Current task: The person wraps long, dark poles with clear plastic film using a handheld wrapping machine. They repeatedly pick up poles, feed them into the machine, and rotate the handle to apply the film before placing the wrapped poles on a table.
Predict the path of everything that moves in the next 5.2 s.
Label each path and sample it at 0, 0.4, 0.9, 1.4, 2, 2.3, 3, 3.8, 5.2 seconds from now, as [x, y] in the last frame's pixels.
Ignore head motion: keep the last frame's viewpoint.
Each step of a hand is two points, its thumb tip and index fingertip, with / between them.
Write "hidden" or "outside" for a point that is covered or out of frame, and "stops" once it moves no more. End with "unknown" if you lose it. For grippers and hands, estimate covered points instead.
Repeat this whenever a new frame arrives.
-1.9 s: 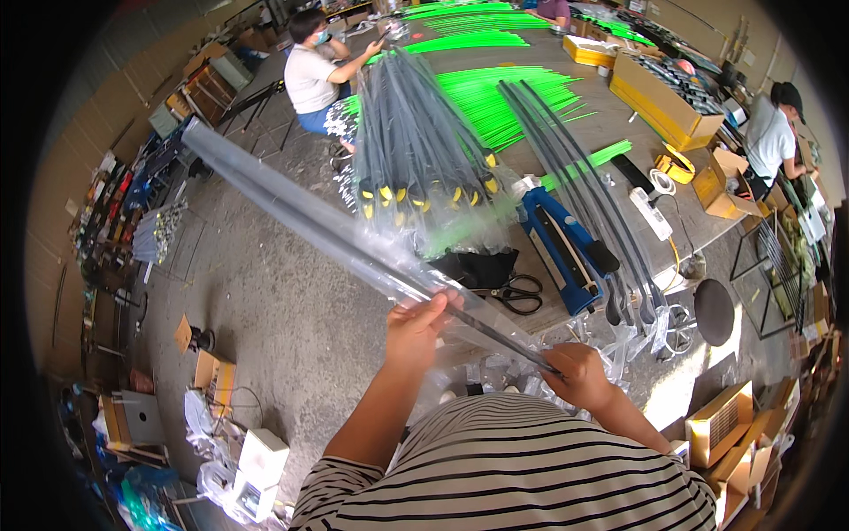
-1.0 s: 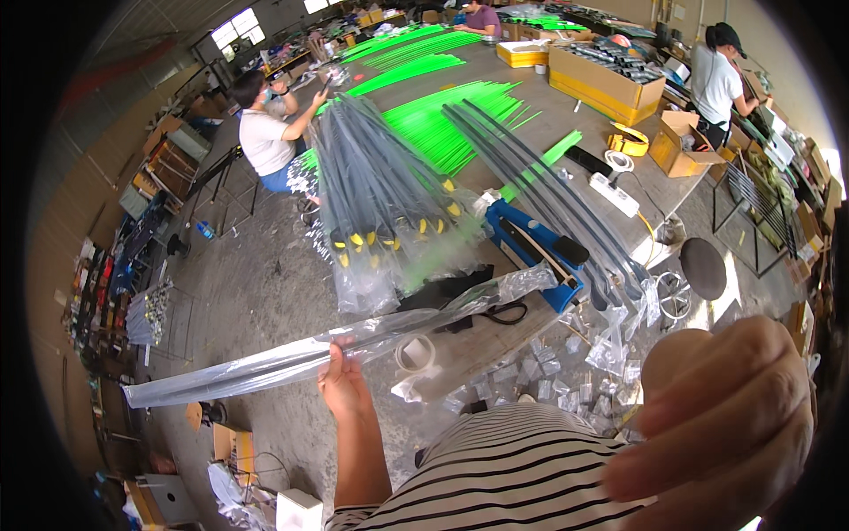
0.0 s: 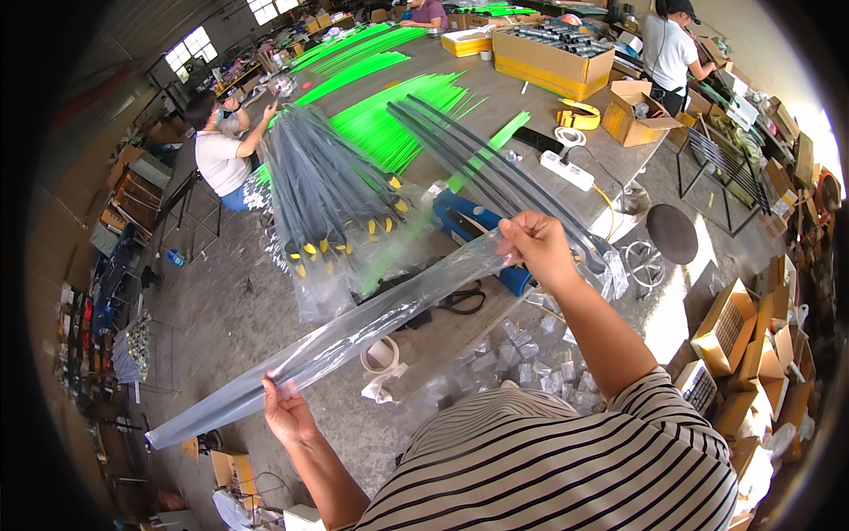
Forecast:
dark pole in clear plastic sleeve: [332, 342] [339, 349] [352, 344] [358, 343] [397, 347] [395, 338] [396, 340] [398, 340] [405, 339]
left hand: [262, 385]/[265, 373] [261, 379]/[265, 367] [265, 378]/[268, 366] [278, 371]/[284, 361] [357, 364]/[362, 359] [365, 352]/[369, 348] [375, 349]/[376, 346] [382, 348]/[381, 345] [388, 352]/[388, 349]
right hand: [501, 225]/[505, 237] [526, 221]/[532, 230] [553, 215]/[538, 229] [523, 229]/[534, 243] [540, 241]/[548, 243] [516, 217]/[524, 219] [523, 257]/[519, 228] [509, 280]/[503, 239] [517, 265]/[511, 250]

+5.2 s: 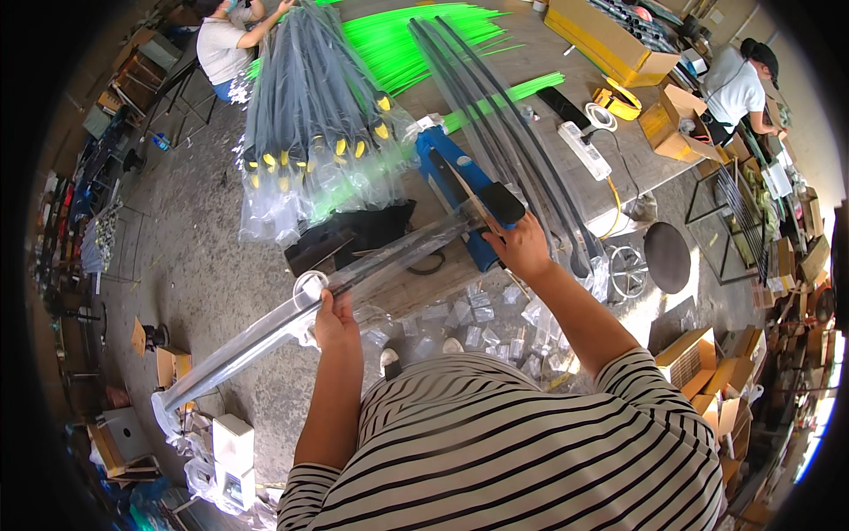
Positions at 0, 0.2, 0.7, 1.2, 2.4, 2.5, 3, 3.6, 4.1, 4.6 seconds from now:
dark pole in clear plastic sleeve: [342, 285] [342, 287] [341, 288] [340, 287] [340, 286] [341, 285] [335, 275] [293, 296] [477, 118] [513, 127]
left hand: [324, 292]/[327, 289] [324, 294]/[327, 290] [326, 294]/[327, 290] [328, 291]/[328, 288] [327, 287]/[328, 284] [327, 286]/[327, 283] [322, 276]/[328, 273] [259, 297]/[269, 290] [404, 299]/[418, 284] [354, 340]/[360, 331]
right hand: [491, 238]/[490, 219] [491, 235]/[490, 216] [485, 246]/[488, 209] [534, 236]/[515, 212] [523, 249]/[509, 239] [522, 249]/[509, 239] [525, 251]/[512, 237] [433, 327]/[419, 295] [588, 295]/[593, 270] [571, 214]/[580, 198]

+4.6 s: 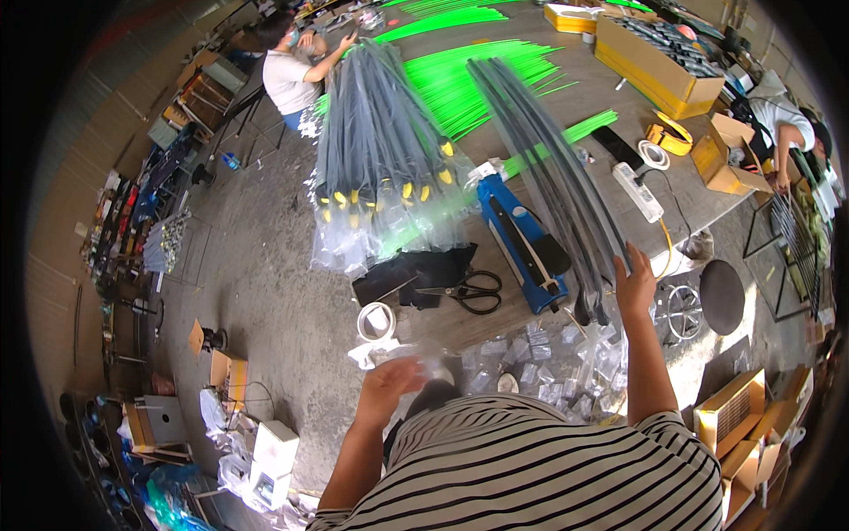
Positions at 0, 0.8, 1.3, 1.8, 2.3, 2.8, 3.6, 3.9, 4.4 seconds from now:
dark pole in clear plastic sleeve: [573, 166] [589, 158] stops
dark pole in clear plastic sleeve: hidden [371, 114] [369, 119] [334, 222] [340, 266] [329, 290] [311, 283] [308, 278] [321, 292]
left hand: [410, 367]/[417, 360] [360, 320]/[366, 315] [357, 300]/[364, 295] [283, 192]/[317, 187] [338, 254]/[356, 245] [334, 293]/[348, 276] [301, 284]/[302, 282] [315, 286]/[310, 281] [314, 295]/[314, 281]
right hand: [621, 259]/[629, 243] [389, 176]/[401, 170] [419, 197]/[425, 199] [567, 383]/[560, 379] [569, 396]/[562, 388] [517, 403]/[515, 396] [506, 416]/[503, 407] [508, 412]/[506, 402] [500, 380]/[498, 362]

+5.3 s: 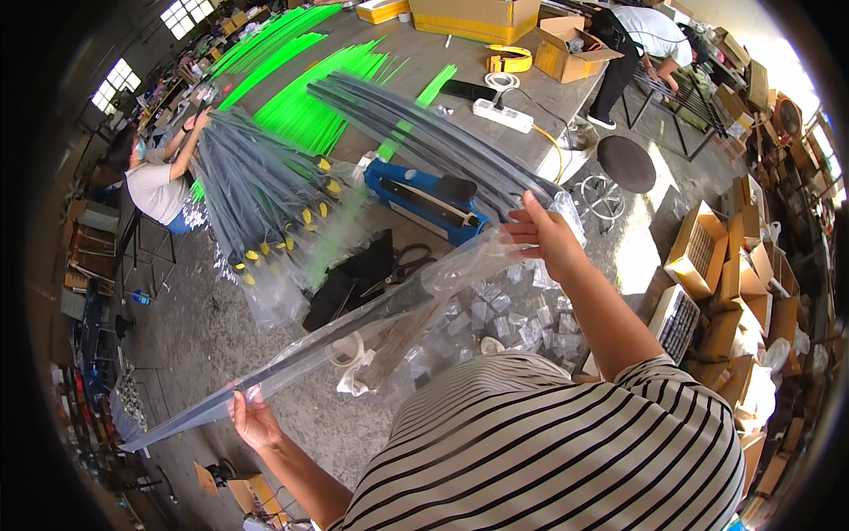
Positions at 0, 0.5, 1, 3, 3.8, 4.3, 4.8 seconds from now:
dark pole in clear plastic sleeve: [332, 337] [340, 344] [323, 363] [322, 332] [331, 323] [333, 327] [340, 334]
left hand: [235, 396]/[229, 384] [241, 406]/[231, 392] [240, 407]/[230, 393] [232, 408]/[229, 399] [237, 405]/[236, 399] [248, 409]/[244, 401] [262, 413]/[252, 400]
right hand: [518, 209]/[514, 221] [515, 203]/[515, 217] [472, 291]/[464, 273] [493, 217]/[493, 221] [451, 230]/[420, 248] [451, 230]/[431, 236] [458, 230]/[440, 232]

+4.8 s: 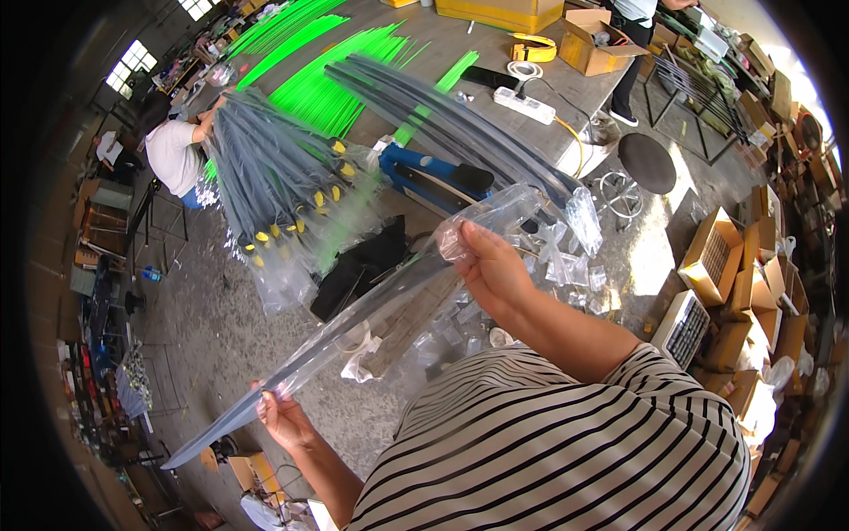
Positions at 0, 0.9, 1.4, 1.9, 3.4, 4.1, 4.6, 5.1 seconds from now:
dark pole in clear plastic sleeve: [345, 323] [192, 472] [224, 497] [198, 476] [242, 360] [376, 353] [378, 311] [376, 300]
left hand: [264, 397]/[255, 384] [332, 439]/[329, 416] [201, 481]/[198, 484] [159, 456]/[160, 454] [309, 366]/[305, 351] [344, 382]/[347, 386] [367, 325]/[366, 338] [371, 315]/[370, 329]
right hand: [471, 222]/[453, 223] [134, 435]/[141, 434] [167, 492]/[174, 488] [144, 446]/[150, 438] [104, 294]/[123, 303] [508, 239]/[499, 248] [492, 174]/[489, 185] [508, 165]/[501, 149]

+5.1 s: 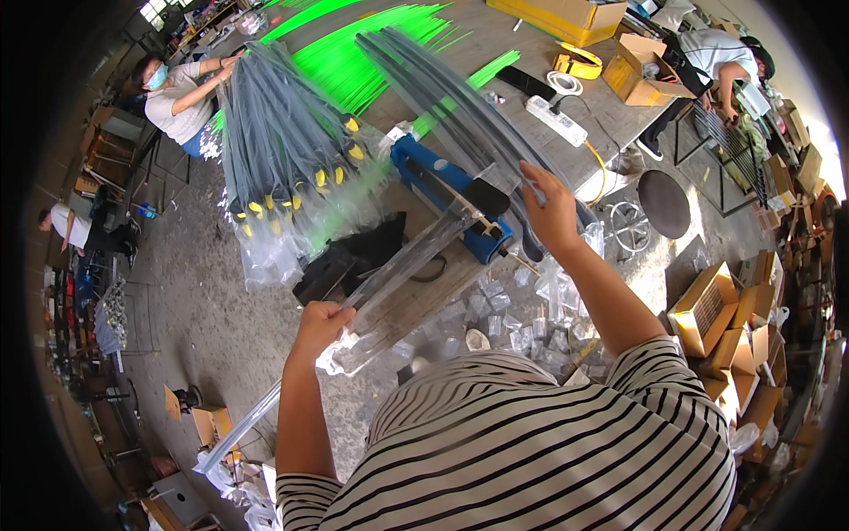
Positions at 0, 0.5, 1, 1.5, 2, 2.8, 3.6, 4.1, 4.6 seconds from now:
dark pole in clear plastic sleeve: [361, 297] [361, 295] [361, 294] [360, 294] [344, 309] [368, 206] hidden hidden hidden
yellow-tipped dark pole in plastic sleeve: hidden hidden hidden hidden hidden hidden [286, 118] [260, 142] [314, 207]
left hand: [353, 311]/[349, 326] [353, 308]/[350, 321] [353, 307]/[349, 321] [354, 306]/[350, 319] [335, 321]/[333, 334] [382, 331]/[380, 303] [345, 420]/[334, 410] [336, 432]/[326, 423] [319, 200]/[336, 206]
right hand: [529, 188]/[525, 169] [524, 233]/[507, 214] [518, 239]/[506, 226] [518, 237]/[505, 226] [548, 248]/[535, 224] [556, 289]/[549, 264] [330, 164]/[342, 161] [330, 199]/[335, 195] [492, 367]/[497, 368]

